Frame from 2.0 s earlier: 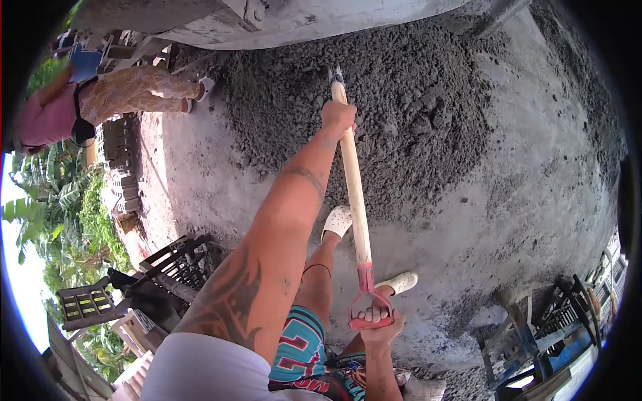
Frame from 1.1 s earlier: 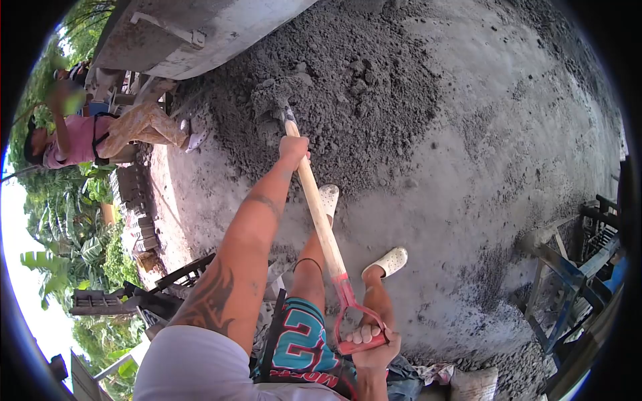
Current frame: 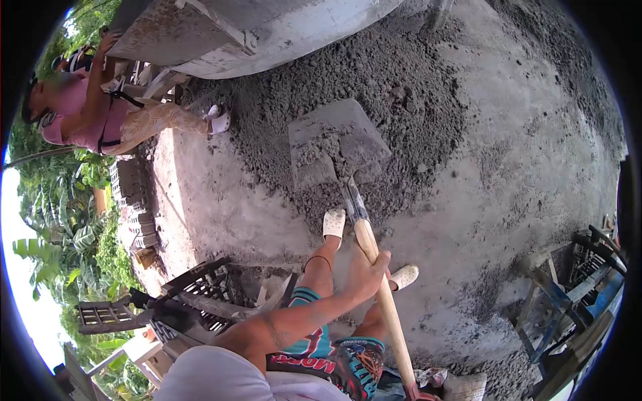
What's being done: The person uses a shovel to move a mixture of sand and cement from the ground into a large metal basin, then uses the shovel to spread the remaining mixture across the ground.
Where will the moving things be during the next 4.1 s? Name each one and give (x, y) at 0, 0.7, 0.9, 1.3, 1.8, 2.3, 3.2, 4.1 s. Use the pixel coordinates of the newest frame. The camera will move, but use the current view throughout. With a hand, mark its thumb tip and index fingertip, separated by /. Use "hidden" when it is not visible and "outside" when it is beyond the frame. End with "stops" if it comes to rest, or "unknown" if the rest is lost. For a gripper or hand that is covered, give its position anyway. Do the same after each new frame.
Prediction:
wooden shovel with red D-grip: (375, 263) (285, 168) (296, 185) (322, 225) (368, 278) (439, 282) (409, 113) (500, 165)
left hand: (388, 252)/(373, 243) (295, 130)/(290, 129) (296, 143)/(290, 142) (310, 176)/(305, 178) (355, 233)/(342, 228) (461, 269)/(450, 267) (365, 83)/(357, 88) (449, 130)/(438, 132)
right hand: (444, 390)/(432, 392) (337, 284)/(323, 293) (360, 307)/(348, 316) (390, 341)/(382, 349) (428, 356)/(424, 369) (484, 384)/(470, 381) (503, 198)/(504, 205) (569, 239)/(569, 249)

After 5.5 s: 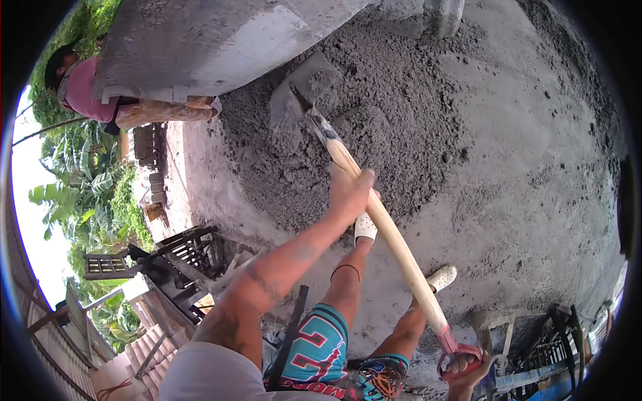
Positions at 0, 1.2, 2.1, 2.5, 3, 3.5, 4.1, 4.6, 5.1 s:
wooden shovel with red D-grip: (367, 196) (358, 285) (252, 197) (233, 196) (227, 242) (248, 288) (287, 296) (248, 190) (256, 245)
left hand: (371, 171)/(352, 165) (346, 211)/(339, 210) (262, 163)/(263, 162) (252, 141)/(251, 138) (241, 182)/(239, 177) (254, 232)/(251, 226) (276, 312)/(271, 295) (263, 137)/(262, 134) (263, 172)/(262, 169)
right hand: (490, 350)/(473, 362) (406, 383)/(393, 391) (308, 326)/(294, 329) (248, 303)/(237, 305) (258, 344)/(244, 344) (287, 374)/(276, 373) (318, 399)/(310, 395) (280, 303)/(266, 306) (297, 349)/(284, 353)

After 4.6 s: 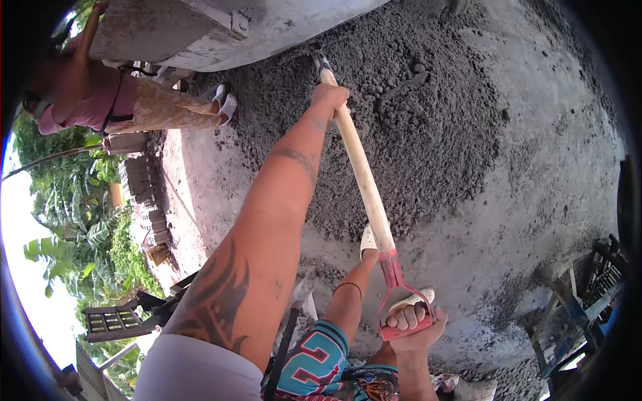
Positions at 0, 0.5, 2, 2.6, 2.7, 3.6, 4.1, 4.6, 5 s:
wooden shovel with red D-grip: (355, 152) (405, 221) (246, 173) (273, 236) (286, 253) (479, 293) (462, 104) (498, 115) (553, 160)
left hand: (345, 94)/(340, 95) (369, 129)/(359, 129) (266, 114)/(267, 117) (276, 165)/(272, 166) (282, 175)/(279, 175) (510, 293)/(496, 278) (414, 59)/(408, 61) (429, 59)/(420, 65) (486, 92)/(472, 92)
right hand: (438, 302)/(423, 315) (466, 353)/(453, 368) (283, 309)/(270, 322) (356, 376)/(342, 386) (373, 383)/(361, 393) (505, 371)/(495, 378) (546, 220)/(544, 230) (570, 242)/(569, 254) (596, 263)/(597, 278)

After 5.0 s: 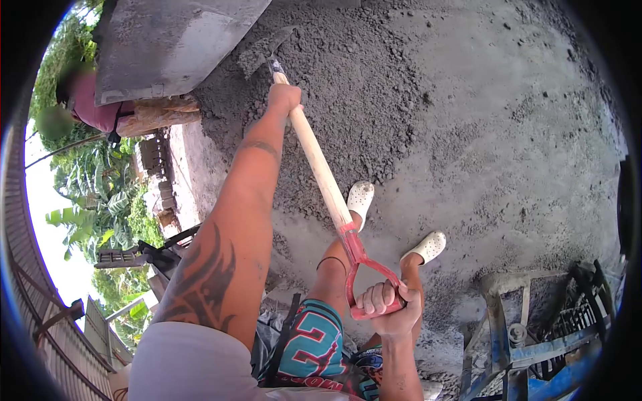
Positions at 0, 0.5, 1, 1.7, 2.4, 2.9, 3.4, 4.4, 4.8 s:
wooden shovel with red D-grip: (311, 146) (404, 205) (256, 139) (236, 162) (332, 233) (310, 153) (249, 131) (310, 257) (294, 273)
left hand: (296, 91)/(291, 94) (406, 172)/(404, 179) (252, 109)/(252, 114) (236, 118)/(236, 121) (330, 200)/(320, 196) (294, 126)/(285, 124) (251, 97)/(239, 95) (314, 236)/(312, 240) (274, 272)/(274, 267)
right hand: (407, 286)/(392, 306) (482, 332)/(472, 336) (359, 238)/(343, 244) (309, 268)/(294, 280) (426, 346)/(410, 350) (417, 263)/(403, 263) (314, 229)/(300, 236) (378, 364)/(363, 367) (357, 372)/(346, 364)

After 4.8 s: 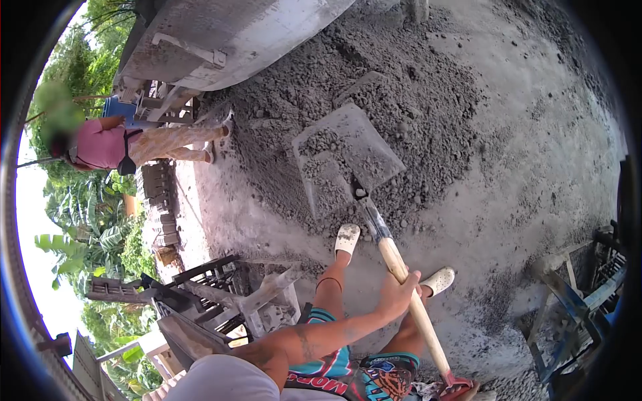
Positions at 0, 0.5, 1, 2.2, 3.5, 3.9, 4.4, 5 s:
wooden shovel with red D-grip: (404, 281) (272, 165) (289, 226) (304, 145) (382, 289) (268, 161) (242, 179) (278, 254)
left hand: (416, 269)/(408, 265) (280, 129)/(279, 132) (292, 174)/(290, 174) (307, 106)/(303, 106) (381, 289)/(371, 279) (269, 134)/(263, 133) (250, 141)/(243, 139) (275, 207)/(267, 206)
right hand: (472, 377)/(458, 374) (328, 275)/(310, 284) (358, 355)/(346, 359) (354, 252)/(341, 257) (418, 395)/(408, 393) (328, 267)/(319, 270) (288, 287)/(276, 292) (347, 350)/(335, 356)

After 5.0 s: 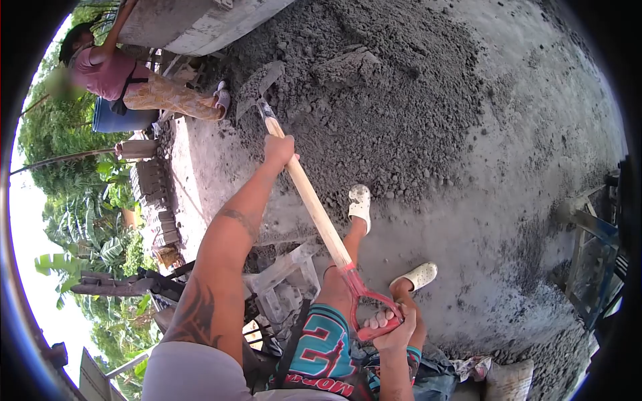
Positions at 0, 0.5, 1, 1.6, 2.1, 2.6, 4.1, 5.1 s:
wooden shovel with red D-grip: (302, 184) (357, 193) (309, 102) (332, 139) (382, 218) (344, 148) (395, 206) (351, 45)
left hand: (291, 140)/(281, 143) (359, 165)/(341, 157) (296, 64)/(294, 69) (315, 86)/(311, 91) (370, 162)/(352, 156) (332, 109)/(315, 108) (391, 172)/(386, 175) (332, 29)/(325, 35)
right hand: (407, 306)/(394, 318) (466, 331)/(446, 342) (378, 197)/(367, 206) (414, 291)/(404, 294) (452, 353)/(441, 359) (444, 268)/(431, 273) (482, 323)/(473, 329) (464, 143)/(457, 147)

